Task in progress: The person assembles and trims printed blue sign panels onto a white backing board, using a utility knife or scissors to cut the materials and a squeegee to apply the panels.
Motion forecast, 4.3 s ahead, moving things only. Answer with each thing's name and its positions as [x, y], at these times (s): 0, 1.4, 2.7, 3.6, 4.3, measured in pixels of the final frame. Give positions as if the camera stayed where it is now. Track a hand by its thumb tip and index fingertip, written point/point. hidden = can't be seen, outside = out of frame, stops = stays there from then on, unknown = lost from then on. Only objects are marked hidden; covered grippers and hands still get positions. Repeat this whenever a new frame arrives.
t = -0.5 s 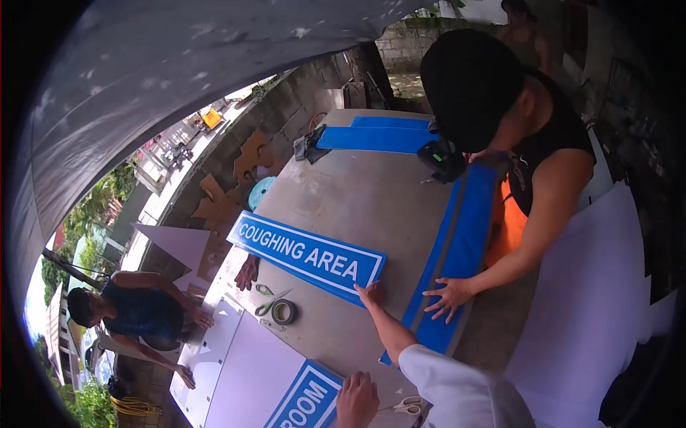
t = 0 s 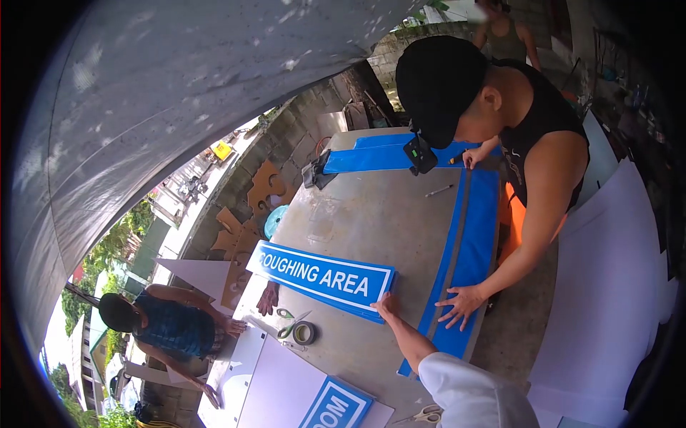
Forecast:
blue COUGHING AREA sign panel: [316, 278] [296, 290] outside outside outside
left hand: outside/[384, 427] [288, 309]/[297, 299] outside outside outside
right hand: [366, 303]/[383, 294] [335, 334]/[333, 325] [432, 378]/[431, 370] [356, 404]/[359, 394] [348, 395]/[351, 384]

